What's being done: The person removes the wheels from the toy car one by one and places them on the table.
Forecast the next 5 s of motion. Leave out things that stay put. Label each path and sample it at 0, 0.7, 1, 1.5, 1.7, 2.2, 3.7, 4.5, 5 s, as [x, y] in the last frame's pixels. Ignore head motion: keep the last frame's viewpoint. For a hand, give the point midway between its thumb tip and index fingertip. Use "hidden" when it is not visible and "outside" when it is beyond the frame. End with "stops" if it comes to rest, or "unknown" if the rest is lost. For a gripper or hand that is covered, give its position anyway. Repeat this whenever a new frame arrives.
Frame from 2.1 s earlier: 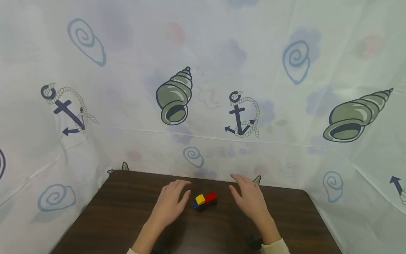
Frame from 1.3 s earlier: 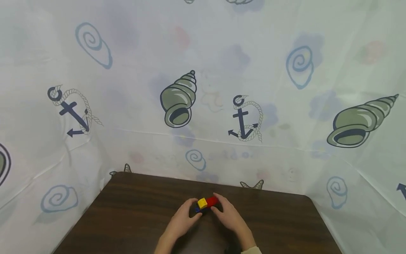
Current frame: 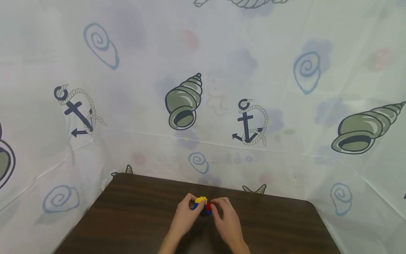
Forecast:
toy block car: [203, 205] [200, 202] [201, 199] [202, 204] [202, 204] [195, 199] [193, 205] [195, 195] [196, 197]
black toy wheel: hidden hidden hidden [207, 196] [208, 196] hidden hidden [220, 184] [230, 194]
black toy wheel: hidden hidden hidden [209, 218] [209, 218] hidden [198, 219] [202, 211] [205, 206]
black toy wheel: hidden hidden hidden [192, 198] [192, 198] [188, 197] [184, 194] hidden hidden
left hand: [197, 201] [197, 196] [199, 192] [195, 190] [195, 189] [190, 189] [189, 189] [193, 190] [195, 192]
right hand: [204, 203] [197, 209] [201, 202] [201, 195] [198, 192] [194, 192] [196, 193] [211, 183] [223, 194]

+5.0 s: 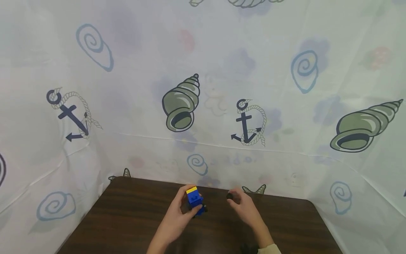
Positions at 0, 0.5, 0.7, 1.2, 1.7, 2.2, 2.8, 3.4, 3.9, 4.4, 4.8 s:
toy block car: [195, 200] [196, 203] [196, 204] [199, 209] [199, 209] [198, 207] [197, 205] [195, 207] [193, 209] [194, 209] [188, 208]
black toy wheel: [230, 196] [235, 200] stops
black toy wheel: [205, 209] [207, 212] [208, 214] [210, 221] [209, 221] [210, 220] [209, 217] hidden hidden hidden [210, 200]
left hand: [194, 195] [196, 197] [197, 199] [200, 204] [199, 203] [197, 201] [196, 198] [190, 192] [188, 195] [186, 193] [188, 199]
right hand: [222, 196] [229, 200] [231, 200] [229, 202] [230, 201] [220, 196] [204, 205] [196, 213] [195, 215] unknown

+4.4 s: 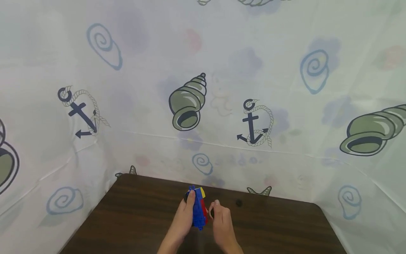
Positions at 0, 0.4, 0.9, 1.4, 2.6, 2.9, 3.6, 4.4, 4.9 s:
toy block car: [199, 208] [193, 207] [200, 204] [207, 203] [208, 210] [204, 210] [210, 215] [204, 208] [202, 208]
black toy wheel: hidden [215, 200] [231, 195] [249, 196] [248, 203] stops
black toy wheel: hidden hidden hidden [191, 209] [213, 203] [211, 203] hidden hidden hidden
black toy wheel: [187, 197] [186, 194] [199, 198] [213, 202] [218, 221] [210, 222] [213, 230] [208, 224] [204, 221]
left hand: [191, 193] [193, 198] [196, 195] [203, 199] [201, 199] [201, 198] [209, 202] [201, 198] [197, 200]

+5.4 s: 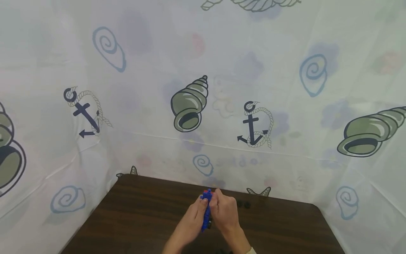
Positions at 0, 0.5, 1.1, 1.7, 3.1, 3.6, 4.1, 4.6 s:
toy block car: [207, 210] [205, 209] [201, 206] [201, 206] [197, 206] [199, 207] [201, 206] [203, 206]
black toy wheel: hidden [213, 201] [225, 196] [245, 201] [256, 206] stops
black toy wheel: [210, 224] [205, 223] [202, 217] [202, 218] [199, 217] [200, 219] [206, 218] hidden
left hand: [203, 202] [202, 203] [197, 197] [198, 199] [194, 196] [196, 200] [198, 197] [201, 199]
right hand: [210, 198] [210, 198] [218, 192] [239, 198] [249, 206] [251, 200] [222, 202] [202, 213]

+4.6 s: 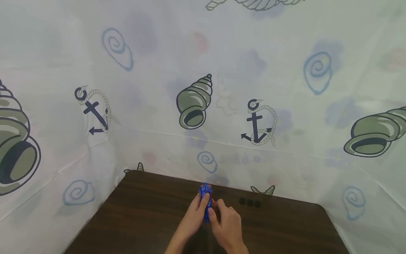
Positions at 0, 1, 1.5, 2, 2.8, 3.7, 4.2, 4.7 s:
black toy wheel: hidden hidden hidden [217, 205] [257, 197] [266, 204] [266, 204] hidden
left hand: [205, 195] [203, 198] [199, 196] [200, 194] [200, 196] [204, 212] [204, 210] [201, 204]
right hand: [206, 208] [204, 212] [204, 212] [208, 202] [250, 195] [259, 204] [261, 203] [255, 192]

